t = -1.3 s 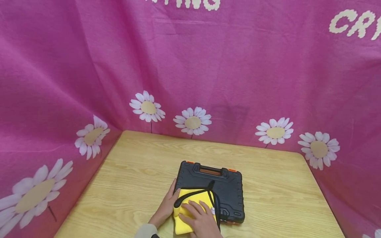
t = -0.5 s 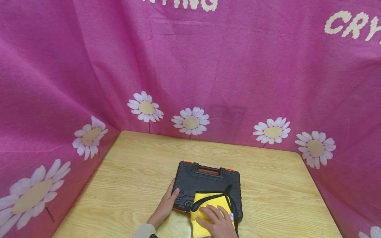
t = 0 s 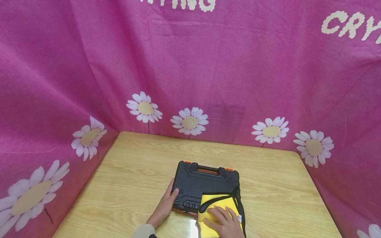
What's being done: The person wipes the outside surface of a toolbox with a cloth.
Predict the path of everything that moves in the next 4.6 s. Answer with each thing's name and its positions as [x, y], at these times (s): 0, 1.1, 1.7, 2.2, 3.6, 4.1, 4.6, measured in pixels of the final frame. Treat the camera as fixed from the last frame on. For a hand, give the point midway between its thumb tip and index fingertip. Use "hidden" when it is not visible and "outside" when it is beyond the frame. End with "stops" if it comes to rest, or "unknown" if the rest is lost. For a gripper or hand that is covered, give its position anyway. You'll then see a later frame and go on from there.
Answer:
yellow cloth with black trim: [220, 215] [237, 217] [238, 218] [242, 219] [247, 194] [234, 196] [225, 198]
right hand: [205, 227] [223, 228] [228, 228] [232, 228] [252, 188] [243, 187] [236, 186]

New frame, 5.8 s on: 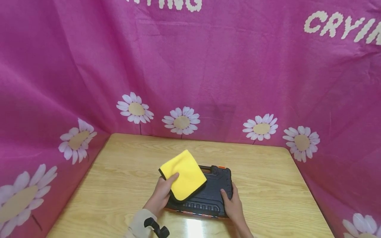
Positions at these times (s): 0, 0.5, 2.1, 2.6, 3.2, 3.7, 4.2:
yellow cloth with black trim: [178, 171] [157, 158] [168, 165] [168, 168] [166, 175] [163, 180] hidden

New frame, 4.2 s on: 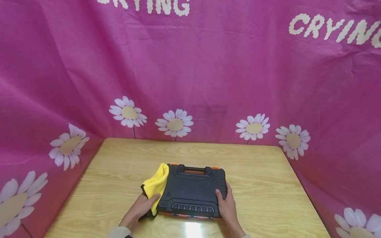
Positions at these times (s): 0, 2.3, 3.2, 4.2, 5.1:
yellow cloth with black trim: hidden [176, 177] [205, 180] [259, 175] [256, 198]
right hand: [224, 182] [207, 174] [215, 174] [266, 168] [248, 202]

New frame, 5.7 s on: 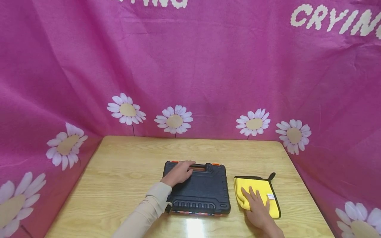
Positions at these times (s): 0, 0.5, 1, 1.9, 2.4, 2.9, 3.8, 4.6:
black and red plastic toolbox: [195, 188] [195, 188] [195, 188] [194, 187] [191, 176] [192, 162] [192, 160] [192, 174]

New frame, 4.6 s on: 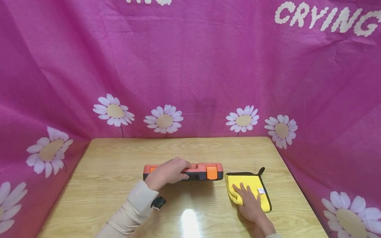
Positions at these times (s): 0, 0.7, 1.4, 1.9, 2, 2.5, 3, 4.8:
black and red plastic toolbox: [183, 173] [187, 180] [188, 185] stops
yellow cloth with black trim: [248, 191] [248, 191] [248, 191] [248, 191] [248, 191] [248, 191] [248, 191] [179, 169]
left hand: [192, 173] [196, 200] [195, 206] [200, 202] [200, 196] [178, 177] [163, 172] [160, 170]

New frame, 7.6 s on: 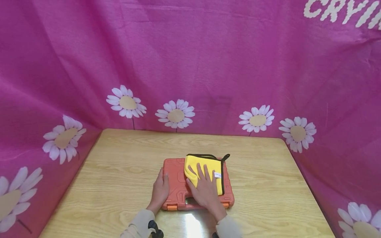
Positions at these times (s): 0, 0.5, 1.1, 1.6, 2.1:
yellow cloth with black trim: hidden [175, 175] [173, 175] [177, 186] [188, 186]
left hand: [168, 166] [30, 172] [24, 169] [28, 171] [168, 165]

